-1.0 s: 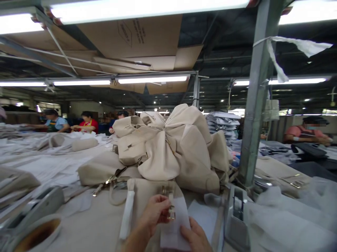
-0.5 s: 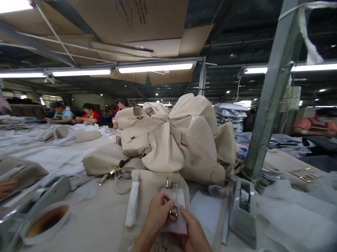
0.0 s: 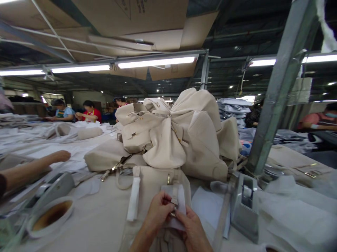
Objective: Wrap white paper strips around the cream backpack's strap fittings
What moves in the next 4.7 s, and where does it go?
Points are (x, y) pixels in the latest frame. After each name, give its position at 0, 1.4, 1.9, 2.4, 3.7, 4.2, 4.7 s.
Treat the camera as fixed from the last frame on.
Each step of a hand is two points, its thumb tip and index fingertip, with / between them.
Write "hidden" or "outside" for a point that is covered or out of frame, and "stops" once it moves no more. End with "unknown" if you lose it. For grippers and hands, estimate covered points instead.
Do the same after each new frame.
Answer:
white paper strip: (176, 205) hidden hidden (171, 194) (175, 197) (171, 199) (173, 198)
cream backpack strap with gold fitting: (174, 203) hidden hidden (175, 187) stops

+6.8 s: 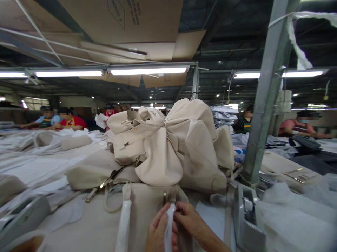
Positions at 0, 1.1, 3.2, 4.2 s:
white paper strip: (170, 224) (173, 222) (171, 219) (175, 219)
left hand: (166, 212)/(167, 204) (175, 219)/(173, 206) (169, 223)/(162, 201) (174, 230)/(176, 215)
right hand: (171, 214)/(173, 217) (173, 207)/(173, 220) (184, 194)/(163, 207) (177, 210)/(174, 215)

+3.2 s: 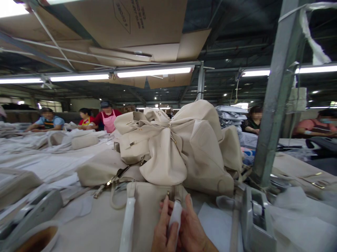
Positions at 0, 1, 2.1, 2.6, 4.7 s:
white paper strip: (175, 218) (179, 218) (175, 226) (176, 230) (179, 236)
cream backpack strap with gold fitting: (177, 209) (179, 211) (177, 214) (177, 215) (178, 225)
left hand: (173, 222)/(166, 200) (178, 229)/(180, 214) (174, 216)/(174, 214) (177, 216)/(174, 214) unknown
right hand: (188, 194)/(167, 206) (181, 209)/(178, 214) (180, 211)/(178, 213) (176, 210)/(176, 212) (172, 229)/(175, 235)

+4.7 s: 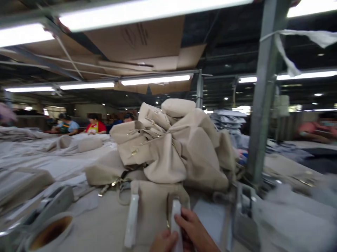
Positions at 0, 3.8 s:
right hand: (171, 215)/(174, 221) (181, 240)/(186, 247)

